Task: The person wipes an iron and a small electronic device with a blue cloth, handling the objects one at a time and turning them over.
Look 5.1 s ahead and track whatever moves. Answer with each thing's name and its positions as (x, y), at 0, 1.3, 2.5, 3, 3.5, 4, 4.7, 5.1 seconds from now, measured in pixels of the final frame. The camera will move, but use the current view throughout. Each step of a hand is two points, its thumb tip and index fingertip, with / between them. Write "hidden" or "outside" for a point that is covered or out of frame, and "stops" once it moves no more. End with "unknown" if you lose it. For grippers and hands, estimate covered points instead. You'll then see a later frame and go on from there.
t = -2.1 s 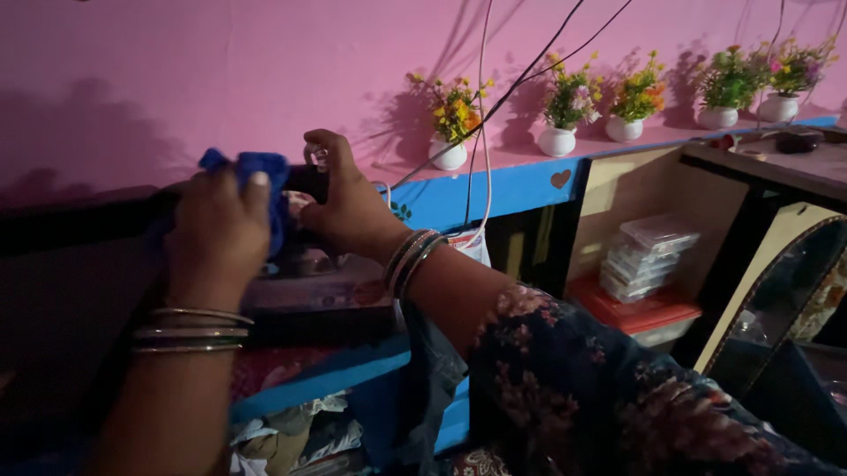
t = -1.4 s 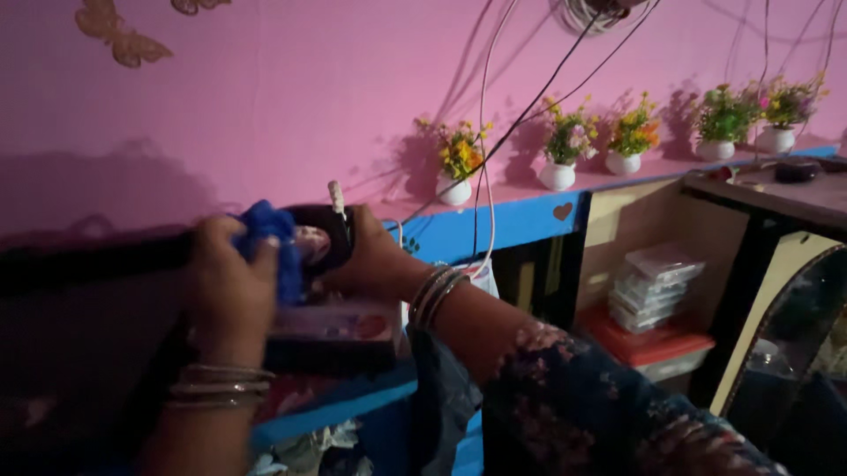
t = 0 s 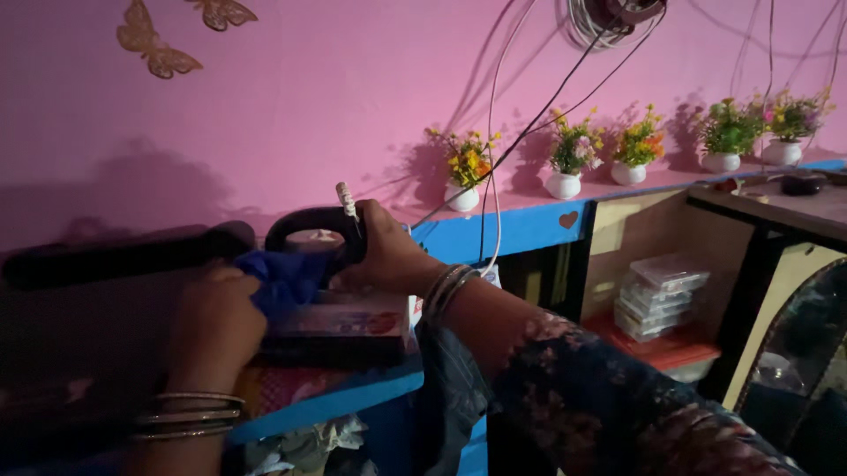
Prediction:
black clothes iron: (315, 247) (305, 253) (316, 255) (309, 260) (307, 259) (310, 228) (308, 264) (292, 225)
blue cloth: (283, 279) (300, 292) (251, 284) (256, 241) (248, 253) (295, 270) (271, 198) (336, 281)
left hand: (250, 297)/(260, 281) (360, 302)/(360, 287) (231, 278)/(235, 279) (265, 229)/(257, 210) (251, 249)/(221, 232) (309, 291)/(291, 260) (263, 180)/(253, 159) (334, 299)/(334, 278)
right hand: (338, 282)/(351, 221) (337, 250)/(344, 223) (347, 237)/(347, 198) (362, 249)/(337, 207) (352, 233)/(375, 192) (319, 232)/(351, 215) (320, 237)/(329, 203) (322, 233)/(322, 212)

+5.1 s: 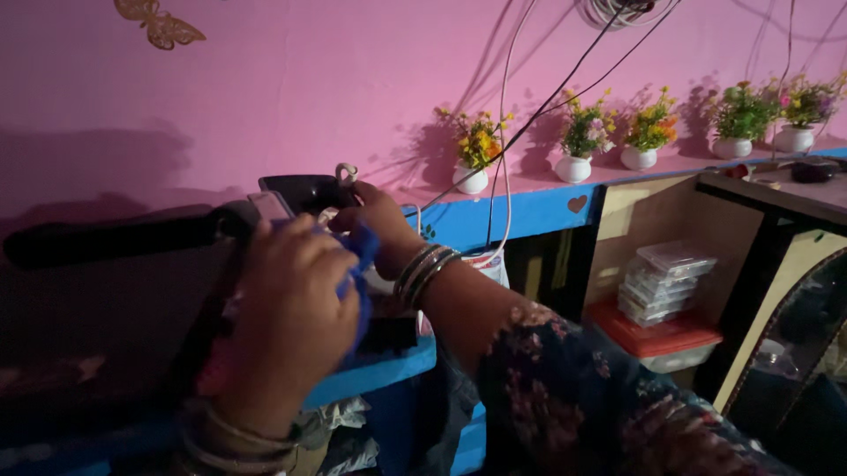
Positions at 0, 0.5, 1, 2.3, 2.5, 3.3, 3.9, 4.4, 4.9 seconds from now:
black clothes iron: (304, 206) (335, 259) (350, 246) (336, 254) (330, 238) (338, 265) (344, 252) (323, 183) (342, 239)
blue cloth: (355, 264) (309, 223) (319, 208) (307, 189) (286, 189) (329, 216) (278, 214) (309, 249) (305, 199)
left hand: (352, 282)/(353, 261) (303, 208)/(299, 199) (296, 229)/(311, 171) (280, 167)/(276, 161) (295, 207)/(274, 183) (323, 183)/(312, 192) (345, 220)/(344, 221) (379, 276)/(380, 247) (290, 195)/(269, 178)
right hand: (335, 216)/(335, 195) (339, 222)/(331, 205) (355, 212)/(349, 195) (352, 227)/(344, 216) (350, 220)/(349, 212) (349, 223)/(340, 219) (345, 222)/(348, 216) (354, 207)/(347, 215) (359, 221)/(349, 209)

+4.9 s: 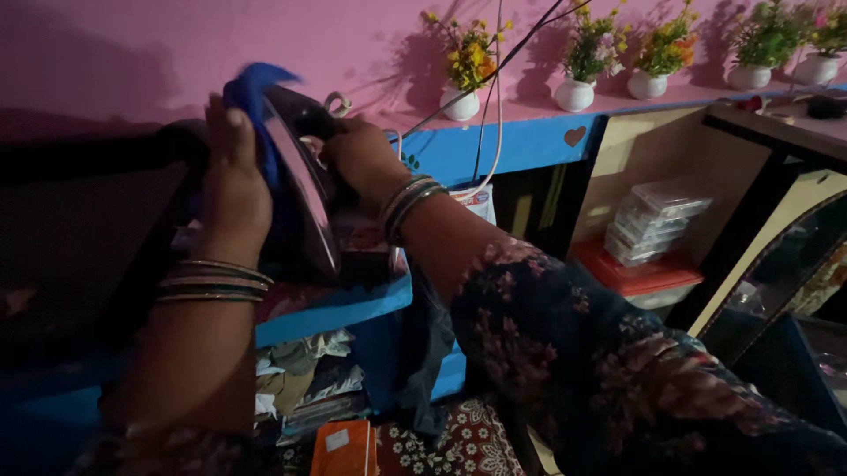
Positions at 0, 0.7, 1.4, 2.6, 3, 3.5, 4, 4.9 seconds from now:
black clothes iron: (307, 169) (340, 179) (336, 167) (329, 152) (321, 85) (272, 86) (280, 118) (291, 120)
blue cloth: (258, 119) (295, 143) (293, 124) (243, 157) (258, 205) (268, 176) (265, 180) (265, 187)
left hand: (235, 111)/(214, 92) (321, 179)/(318, 115) (309, 171)/(285, 101) (224, 134)/(201, 120) (245, 180)/(238, 157) (245, 187)/(246, 198) (244, 198)/(244, 193) (244, 201)/(242, 198)
right hand: (325, 149)/(315, 135) (352, 126)/(343, 131) (346, 141)/(339, 137) (343, 140)/(347, 131) (339, 53)/(389, 47) (294, 40)/(322, 27) (300, 134)/(311, 108) (239, 140)/(245, 120)

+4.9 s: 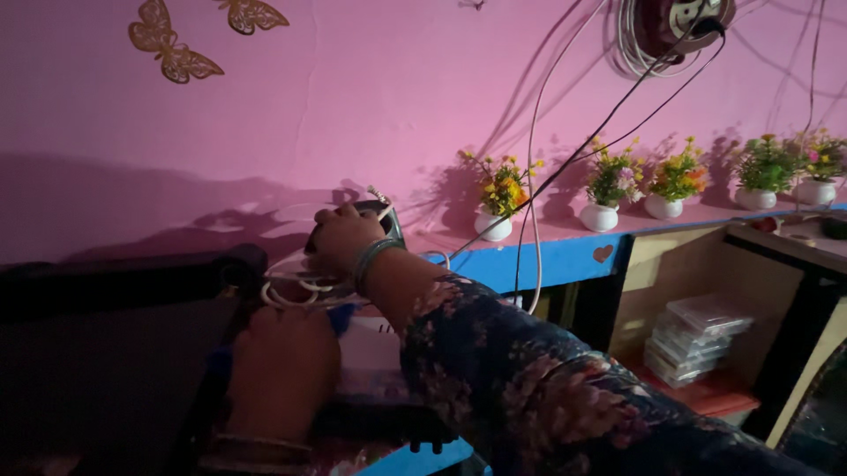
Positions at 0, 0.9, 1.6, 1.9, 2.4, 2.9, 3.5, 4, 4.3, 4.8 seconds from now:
black clothes iron: (347, 241) (338, 236) (336, 236) (361, 232) stops
blue cloth: (336, 320) (345, 314) (343, 318) (336, 318) (319, 335) (355, 337) (368, 324) (320, 323) (358, 341) (298, 335)
white and black set-top box: (364, 373) (364, 373) (364, 373) (364, 373) (355, 361) (359, 365) (359, 372) (350, 357) (354, 354) (342, 349)
left hand: (316, 336)/(312, 331) (323, 331)/(318, 332) (317, 329)/(313, 327) (325, 329)/(316, 331) (316, 315)/(307, 316) (358, 321)/(339, 321) (380, 330)/(379, 308) (316, 317)/(309, 317) (363, 322)/(363, 315) (294, 312)/(297, 312)
right hand: (309, 268)/(314, 247) (357, 226)/(352, 204) (346, 234)/(341, 220) (342, 341)/(332, 310) (378, 397)/(388, 328) (376, 411)/(386, 312) (382, 416)/(395, 321) (375, 416)/(394, 318) (371, 408)/(393, 300) (372, 409)/(386, 284)

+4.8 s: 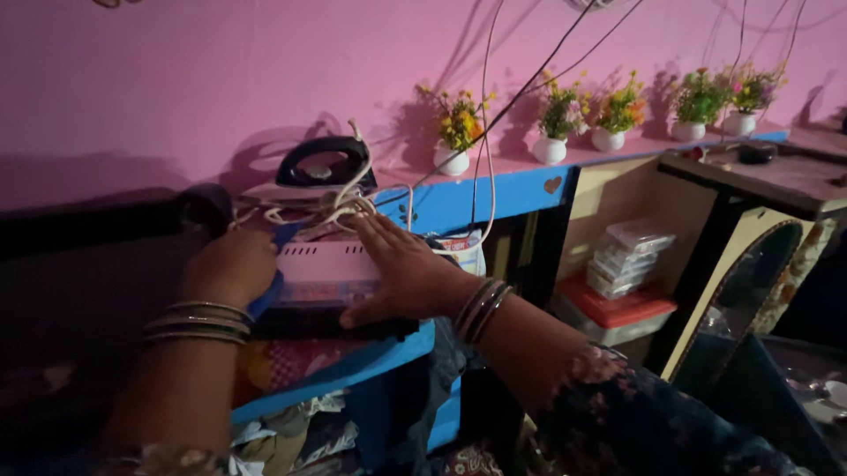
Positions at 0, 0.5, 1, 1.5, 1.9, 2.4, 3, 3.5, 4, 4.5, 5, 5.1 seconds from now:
blue cloth: (271, 271) (328, 279) (313, 260) (272, 280) (332, 260) (271, 288) (357, 291) (274, 308) (297, 298) (292, 302) hidden hidden
white and black set-top box: (315, 283) (332, 287) (349, 282) (344, 280) (361, 278) (356, 286) (334, 283) stops
left hand: (265, 249)/(268, 250) (334, 258)/(332, 254) (314, 267)/(316, 257) (270, 265)/(271, 252) (346, 268)/(346, 252) (265, 266)/(259, 264) (371, 317)/(352, 310) (299, 340)/(289, 313) (309, 313)/(308, 311) (294, 313)/(292, 313) (256, 304)/(256, 302) (288, 308)/(288, 304)
right hand: (348, 326)/(354, 217) (346, 320)/(364, 217) (359, 316)/(404, 232) (361, 324)/(400, 232) (364, 325)/(399, 235) (372, 334)/(400, 238) (379, 345)/(366, 281) (372, 341)/(362, 270) stops

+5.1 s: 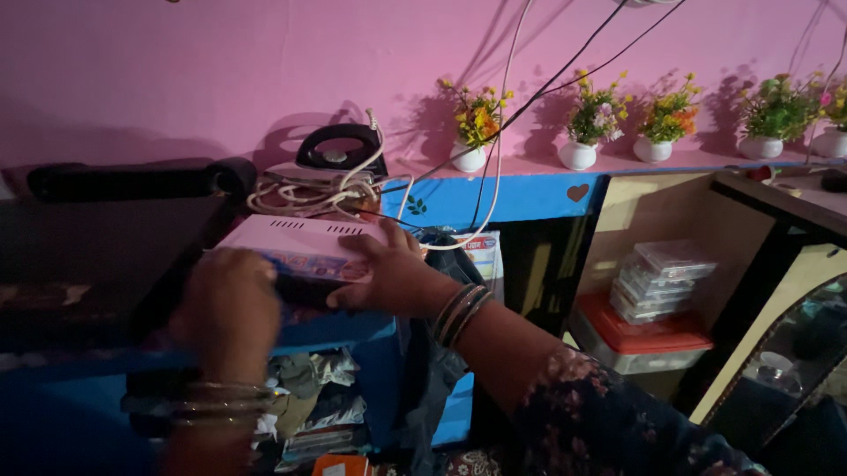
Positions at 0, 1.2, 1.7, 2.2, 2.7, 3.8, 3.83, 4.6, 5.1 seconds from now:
blue cloth: hidden (269, 285) (245, 311) (250, 303) (296, 290) (347, 307) (352, 317) (347, 304) (312, 312)
left hand: (263, 271)/(266, 268) (255, 282)/(262, 274) (233, 272)/(235, 264) (242, 270)/(246, 261) (279, 270)/(289, 265) (339, 268)/(346, 271) (347, 271)/(355, 275) (339, 286)/(349, 283) (307, 275)/(314, 273)
right hand: (335, 312)/(344, 244) (337, 307)/(349, 239) (339, 310)/(346, 245) (336, 308)/(347, 240) (340, 309)/(351, 236) (367, 329)/(350, 242) stops

